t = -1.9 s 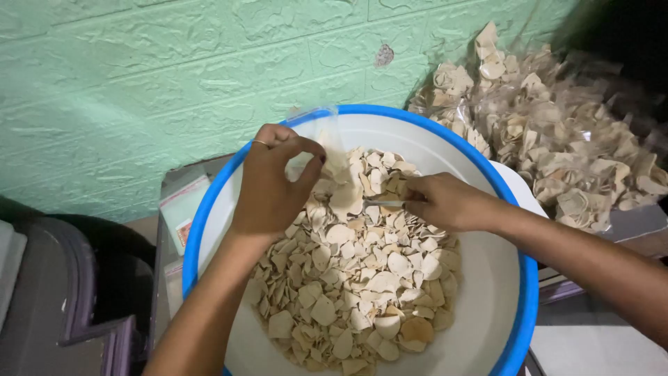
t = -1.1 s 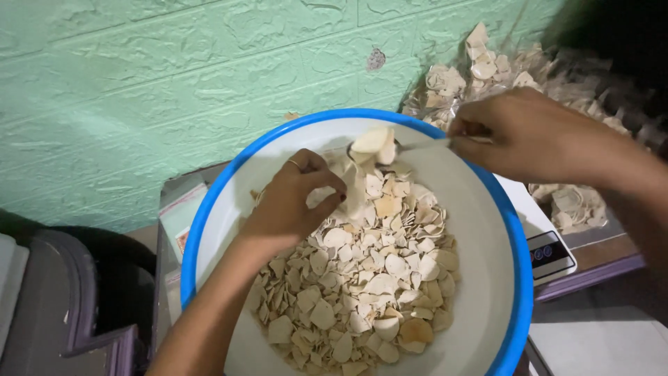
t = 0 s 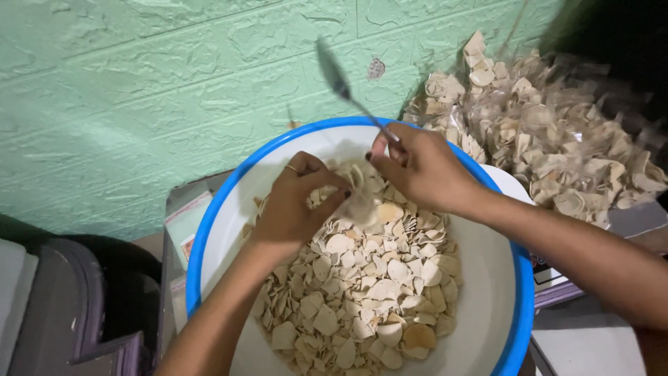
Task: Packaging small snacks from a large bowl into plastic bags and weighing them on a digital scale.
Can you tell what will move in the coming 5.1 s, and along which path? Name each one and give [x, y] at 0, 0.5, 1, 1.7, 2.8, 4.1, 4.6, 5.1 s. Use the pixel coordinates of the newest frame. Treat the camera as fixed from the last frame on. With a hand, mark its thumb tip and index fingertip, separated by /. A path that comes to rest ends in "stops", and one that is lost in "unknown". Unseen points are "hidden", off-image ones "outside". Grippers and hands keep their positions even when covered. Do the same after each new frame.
metal spoon: [357, 106] [362, 70] [369, 79] [401, 209] [516, 167] [520, 149] [515, 142] [566, 125]
small clear plastic snack bag: [355, 190] [362, 165] [334, 176] [315, 161] [352, 175] [511, 190] [503, 189] [517, 186]
left hand: [341, 195]/[346, 188] [366, 206]/[316, 134] [358, 201]/[343, 173] [333, 188]/[318, 144] [369, 199]/[353, 153] [305, 228]/[322, 217] [285, 241]/[300, 221] [278, 249]/[292, 225]
right hand: [376, 161]/[380, 158] [382, 128]/[382, 136] [389, 120]/[388, 132] [440, 216]/[452, 233] [512, 197]/[505, 201] [520, 171]/[516, 181] [516, 165]/[513, 161] [569, 152]/[546, 156]

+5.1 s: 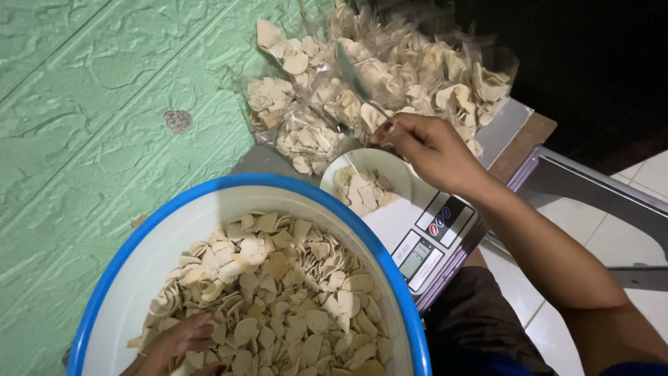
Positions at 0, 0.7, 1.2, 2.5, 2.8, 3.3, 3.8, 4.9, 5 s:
metal spoon: [371, 102] [353, 144] [350, 18] outside [294, 270] [329, 357] [342, 359] [347, 373] [349, 364]
small clear plastic snack bag: [363, 188] [358, 190] [326, 73] [320, 25] [292, 63] stops
left hand: [194, 365]/[208, 314] [187, 342]/[211, 308] [207, 341]/[220, 311] [184, 344]/[175, 320] outside outside outside outside outside
right hand: [387, 130]/[373, 141] [352, 166]/[363, 174] [356, 41]/[355, 55] outside [326, 250]/[318, 257] [344, 342]/[335, 323] [356, 344]/[341, 325] [362, 352]/[340, 336] [363, 342]/[342, 327]

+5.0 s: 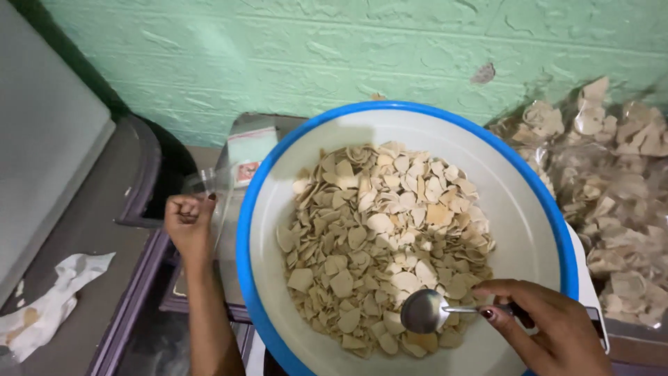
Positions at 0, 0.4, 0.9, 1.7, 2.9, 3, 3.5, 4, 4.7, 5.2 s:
metal spoon: [455, 310] [453, 308] [449, 311] [484, 163] [425, 172] [413, 183] [406, 216] [403, 213] [414, 226] [402, 227]
small clear plastic snack bag: [214, 188] [231, 134] [424, 149] [414, 186] [419, 189] [419, 193] [409, 201] [401, 193] [406, 202] [403, 206]
left hand: [209, 195]/[194, 207] [221, 148]/[185, 148] [410, 137]/[397, 120] [403, 179]/[401, 156] [404, 207]/[408, 171] [400, 210]/[413, 175] [399, 211]/[409, 185] [400, 212]/[415, 191] [401, 213]/[416, 170] [411, 202]/[423, 170]
right hand: [489, 310]/[476, 289] [485, 306]/[473, 286] [480, 307]/[469, 290] [486, 204]/[485, 190] [449, 200]/[443, 197] [448, 199]/[442, 196] [436, 209]/[423, 210] [430, 211]/[416, 205] [437, 227]/[422, 193] [419, 226]/[415, 204]

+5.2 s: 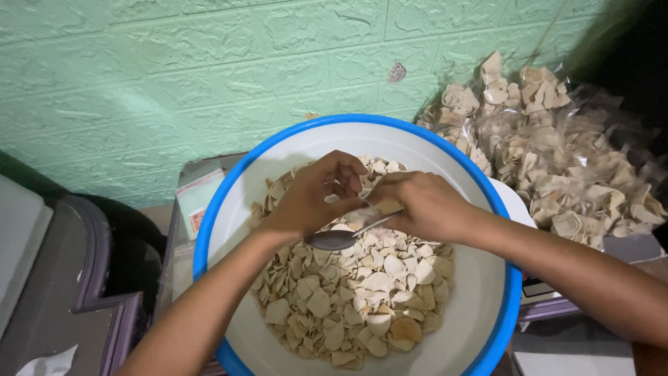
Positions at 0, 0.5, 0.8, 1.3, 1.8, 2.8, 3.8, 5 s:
metal spoon: [365, 229] [365, 237] [381, 232] [407, 226] [391, 236] [390, 244] [429, 172] [356, 216]
small clear plastic snack bag: [360, 209] [370, 214] [355, 204] [370, 192] [362, 209] [358, 212] [336, 203] [315, 209]
left hand: [364, 204]/[365, 172] [368, 215]/[368, 181] [347, 181]/[343, 158] [337, 211]/[346, 171] [356, 248]/[377, 177] [359, 235]/[375, 177] [324, 206]/[326, 208] [305, 186]/[302, 192]
right hand: [380, 223]/[372, 204] [374, 223]/[367, 198] [395, 208]/[381, 192] [422, 200]/[405, 193] [397, 210]/[357, 210] [386, 218]/[385, 211] [437, 176]/[438, 155] [378, 215]/[371, 210]

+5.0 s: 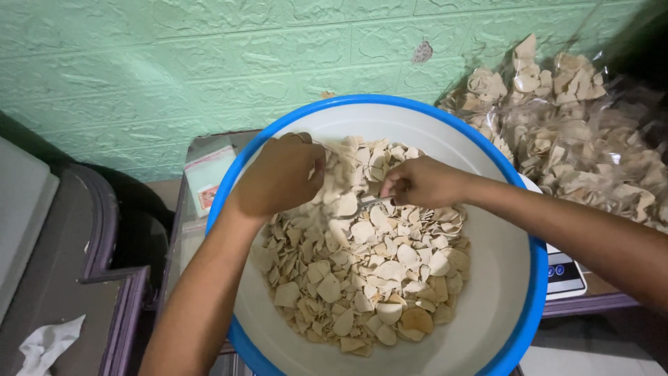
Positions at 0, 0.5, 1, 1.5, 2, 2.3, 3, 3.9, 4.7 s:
metal spoon: [371, 203] [424, 188] [399, 167] [444, 170] [415, 202] [426, 209] [388, 220] [428, 157] [458, 135]
small clear plastic snack bag: [329, 193] [336, 198] [350, 204] [346, 203] [349, 200] [347, 200] [348, 196] [354, 194] [355, 192]
left hand: [320, 169]/[316, 174] [325, 173]/[327, 180] [343, 190]/[345, 190] [337, 189]/[338, 188] [341, 186]/[342, 187] [341, 186]/[341, 185] [340, 184]/[343, 183] [349, 188]/[354, 191] [351, 184]/[355, 189]
right hand: [394, 203]/[386, 197] [451, 184]/[437, 180] [424, 165]/[416, 163] [473, 170]/[469, 171] [433, 197]/[433, 197] [443, 198]/[440, 200] [407, 215]/[397, 212] [462, 153]/[444, 150] [493, 127]/[485, 134]

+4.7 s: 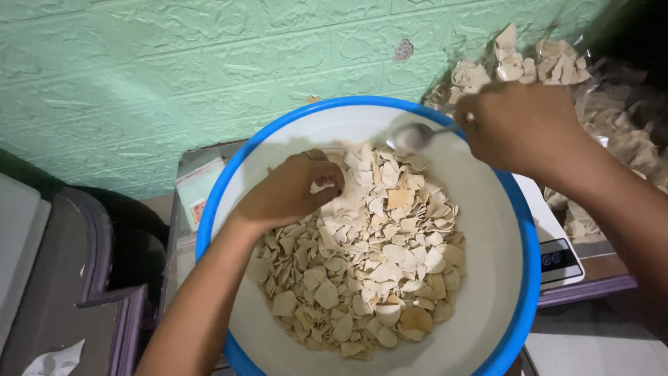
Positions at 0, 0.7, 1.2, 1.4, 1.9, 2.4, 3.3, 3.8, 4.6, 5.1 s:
metal spoon: [440, 132] [439, 173] [428, 175] [429, 173] [432, 150] [387, 167] [455, 185] [416, 196] [406, 193] [423, 149]
left hand: [338, 188]/[342, 193] [337, 191]/[341, 193] [336, 192]/[338, 194] [336, 192]/[337, 194] [336, 191]/[341, 195] [341, 192]/[343, 193] [330, 182]/[335, 181] [333, 184]/[336, 181] [331, 184]/[335, 181] [333, 185]/[339, 184]
right hand: [473, 121]/[467, 128] [467, 171]/[465, 176] [442, 176]/[437, 175] [447, 173]/[438, 171] [458, 156]/[447, 148] [409, 165]/[402, 165] [488, 174]/[482, 183] [437, 197]/[436, 197] [432, 194]/[423, 194] [457, 151]/[443, 147]

